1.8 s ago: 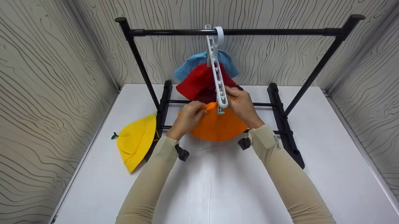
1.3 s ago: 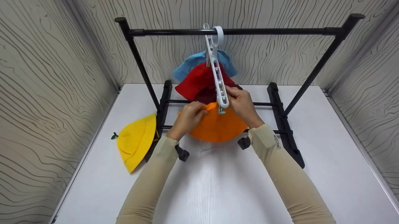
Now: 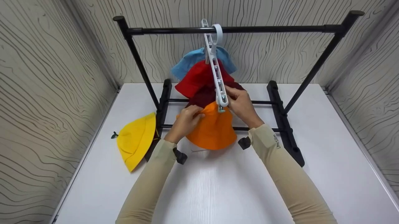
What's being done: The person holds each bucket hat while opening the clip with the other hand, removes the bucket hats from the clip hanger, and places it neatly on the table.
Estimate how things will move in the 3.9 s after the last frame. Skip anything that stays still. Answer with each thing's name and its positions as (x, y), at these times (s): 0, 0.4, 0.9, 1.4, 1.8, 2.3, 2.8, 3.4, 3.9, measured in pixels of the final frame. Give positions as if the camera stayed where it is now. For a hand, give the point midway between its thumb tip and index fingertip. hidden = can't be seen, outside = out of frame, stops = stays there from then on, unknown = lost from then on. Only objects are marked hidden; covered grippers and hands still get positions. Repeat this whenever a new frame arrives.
orange bucket hat: (212, 128) (210, 129) (208, 130) (205, 132) (204, 133) (202, 133) (198, 134) (192, 136) (189, 138)
left hand: (210, 120) (207, 121) (201, 125) (195, 127) (193, 128) (191, 129) (186, 130) (180, 133) (174, 134)
right hand: (224, 95) (224, 96) (223, 96) (226, 96) (227, 95) (231, 98) (232, 100) stops

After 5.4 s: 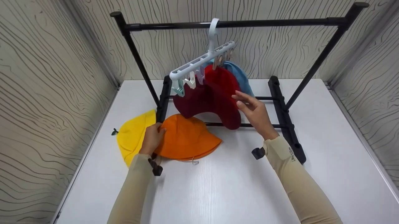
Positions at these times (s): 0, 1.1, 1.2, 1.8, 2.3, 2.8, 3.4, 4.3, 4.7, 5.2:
left hand: (171, 132) (169, 132) (168, 132) (168, 129) (172, 120) (176, 109) (184, 95) (193, 82) (198, 79) (203, 79)
right hand: (242, 103) (247, 104) (248, 104) (250, 104) (250, 102) (249, 101) (243, 96) (236, 92) (233, 90) (231, 90)

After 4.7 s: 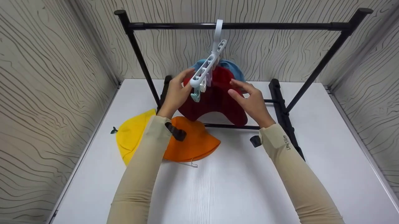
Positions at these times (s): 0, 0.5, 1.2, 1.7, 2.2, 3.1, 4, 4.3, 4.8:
maroon bucket hat: (214, 103) (214, 103) (214, 103) (214, 103) (219, 106) (220, 107) (219, 111) stops
left hand: (200, 80) (205, 79) (215, 77) (220, 78) stops
right hand: (235, 92) (233, 91) (230, 91) (230, 91) (230, 91) (230, 94) (230, 96) (232, 97) (234, 100)

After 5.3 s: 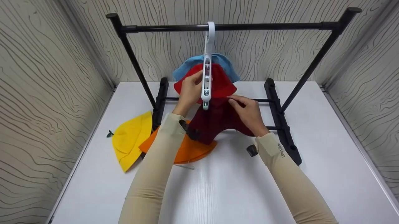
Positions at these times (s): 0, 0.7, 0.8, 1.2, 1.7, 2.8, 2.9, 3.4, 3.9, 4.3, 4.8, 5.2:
maroon bucket hat: (220, 119) (223, 126) (223, 126) (225, 127) (227, 129) (232, 133) stops
left hand: (214, 80) (213, 82) (214, 83) (212, 88) (208, 96) (198, 110) (198, 111) (196, 112) (196, 113) (195, 114) stops
right hand: (233, 104) (238, 112) (239, 112) (241, 114) (244, 116) (252, 120) (252, 120) (253, 120) (252, 120) (252, 121) (256, 120) (258, 120)

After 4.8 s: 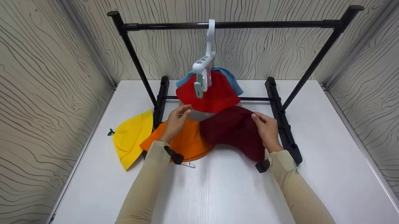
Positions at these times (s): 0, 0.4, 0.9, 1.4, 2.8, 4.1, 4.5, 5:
maroon bucket hat: (234, 129) (234, 129) (236, 131) (236, 133) (237, 134) (240, 135) stops
right hand: (257, 118) (258, 119) (260, 120) (260, 123) (261, 125) (265, 125) stops

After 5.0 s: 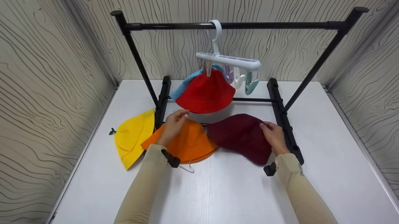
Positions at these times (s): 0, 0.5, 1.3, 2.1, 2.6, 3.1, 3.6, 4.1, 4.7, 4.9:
left hand: (194, 119) (193, 118) (193, 118) (192, 119) (192, 119) (191, 117) (191, 108) (192, 96) (199, 85) (203, 81)
right hand: (266, 128) (267, 130) (269, 134) (280, 131) (269, 140) (271, 136) (266, 122) (256, 111) (247, 102) (242, 98)

